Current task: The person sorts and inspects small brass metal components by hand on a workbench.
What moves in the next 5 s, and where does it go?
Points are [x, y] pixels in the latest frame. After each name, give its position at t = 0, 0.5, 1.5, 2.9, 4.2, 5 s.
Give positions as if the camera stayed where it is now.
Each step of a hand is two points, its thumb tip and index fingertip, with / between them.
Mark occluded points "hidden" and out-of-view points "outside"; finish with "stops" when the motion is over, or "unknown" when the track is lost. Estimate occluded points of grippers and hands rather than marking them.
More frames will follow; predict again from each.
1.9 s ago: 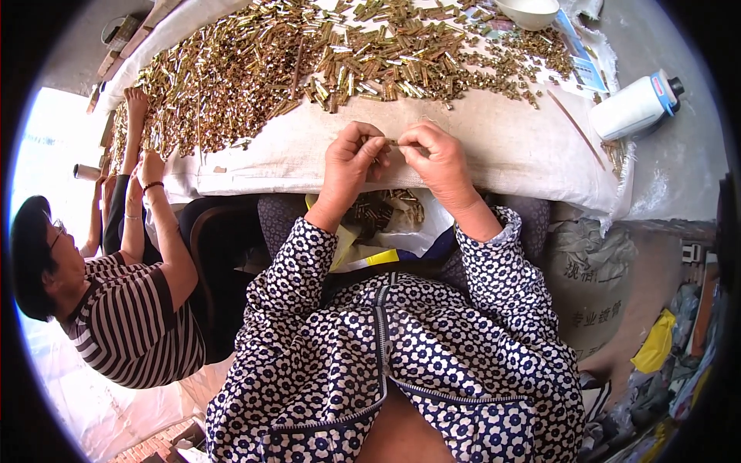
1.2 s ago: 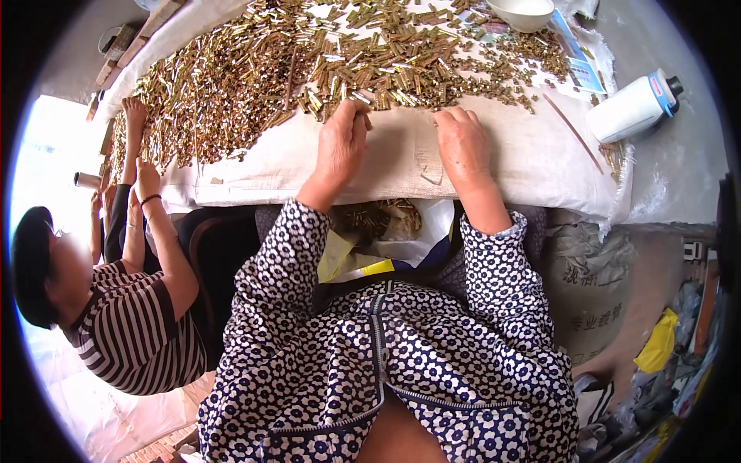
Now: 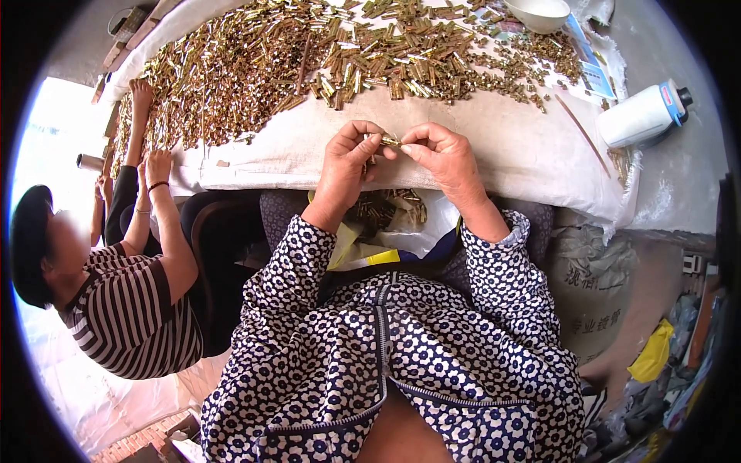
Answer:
left hand: [377, 133]/[380, 133] [375, 134]/[380, 133] [401, 152]/[400, 148] [388, 101]/[386, 96] [377, 136]/[379, 137] [408, 151]/[413, 147]
right hand: [406, 149]/[404, 142] [409, 148]/[405, 139] [419, 154]/[414, 151] [444, 119]/[442, 109] [405, 147]/[403, 140] [431, 158]/[428, 151]

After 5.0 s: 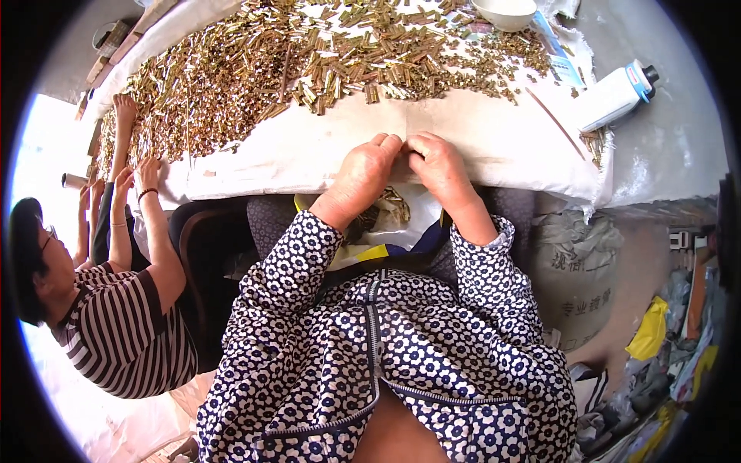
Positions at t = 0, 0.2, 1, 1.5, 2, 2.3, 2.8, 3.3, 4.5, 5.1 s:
small brass tube: [380, 147] [382, 148] [359, 189] hidden hidden hidden hidden hidden hidden hidden
left hand: [390, 152]/[394, 147] [382, 142]/[382, 144] [354, 180]/[357, 183] [358, 175]/[360, 175] [367, 138]/[367, 134] [370, 141]/[371, 137] [365, 134]/[366, 132] [369, 133]/[372, 133] [343, 110]/[349, 101] [373, 126]/[369, 122]
right hand: [413, 158]/[409, 151] [426, 165]/[422, 160] [538, 262]/[550, 252] [522, 213]/[523, 202] [418, 79]/[437, 56] [372, 93]/[393, 65] [351, 102]/[361, 86] [475, 91]/[490, 81] [459, 124]/[458, 117] [425, 131]/[420, 125]

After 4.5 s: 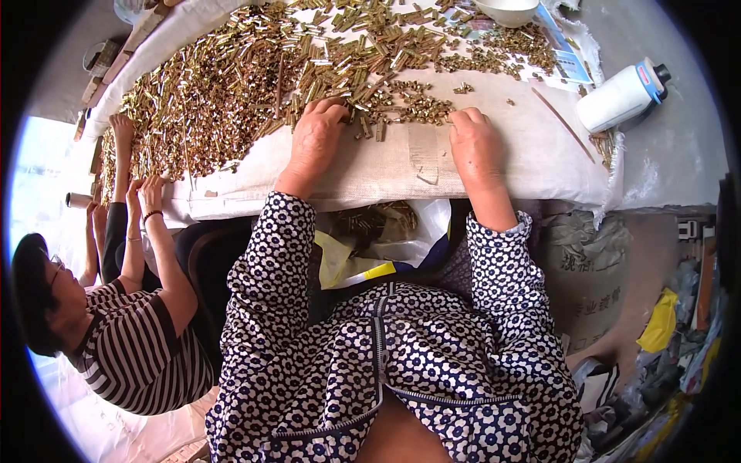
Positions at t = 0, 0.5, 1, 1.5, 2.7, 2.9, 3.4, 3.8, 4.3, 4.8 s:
left hand: [339, 121]/[344, 112] [370, 137]/[366, 133] [366, 160]/[367, 148] [372, 163]/[370, 158] [392, 163]/[397, 156] [392, 161]/[394, 157] [368, 149]/[372, 152] [354, 145]/[359, 148] [360, 148]/[366, 151] [357, 151]/[364, 152]
right hand: [458, 127]/[458, 120] [423, 139]/[417, 134] [402, 153]/[398, 146] [396, 156]/[393, 149] [438, 128]/[437, 119] [439, 124]/[439, 119] [437, 128]/[435, 117] [401, 151]/[399, 142] [391, 159]/[391, 156] [391, 160]/[390, 157]

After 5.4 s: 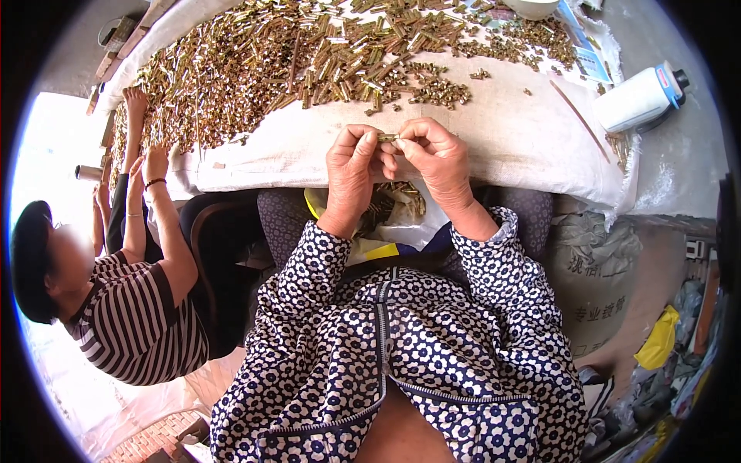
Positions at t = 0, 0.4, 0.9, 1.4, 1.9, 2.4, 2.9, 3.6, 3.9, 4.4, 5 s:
small brass tube: hidden hidden hidden hidden hidden hidden hidden hidden hidden [375, 96] [383, 139]
left hand: [370, 132]/[377, 133] [404, 144]/[404, 140] [370, 108]/[374, 108] [371, 106]/[372, 100] [380, 146]/[380, 136] [379, 143]/[379, 139] [394, 147]/[394, 141] [400, 175]/[400, 171] [382, 129]/[378, 123] [376, 116]/[376, 99] [371, 134]/[372, 134]
right hand: [401, 144]/[401, 140] [425, 143]/[422, 138] [451, 115]/[452, 106] [445, 117]/[442, 113] [405, 140]/[402, 135] [405, 143]/[399, 138] [411, 147]/[407, 143] [445, 116]/[440, 105] [445, 115]/[442, 109] [429, 126]/[428, 120] [398, 146]/[398, 139]

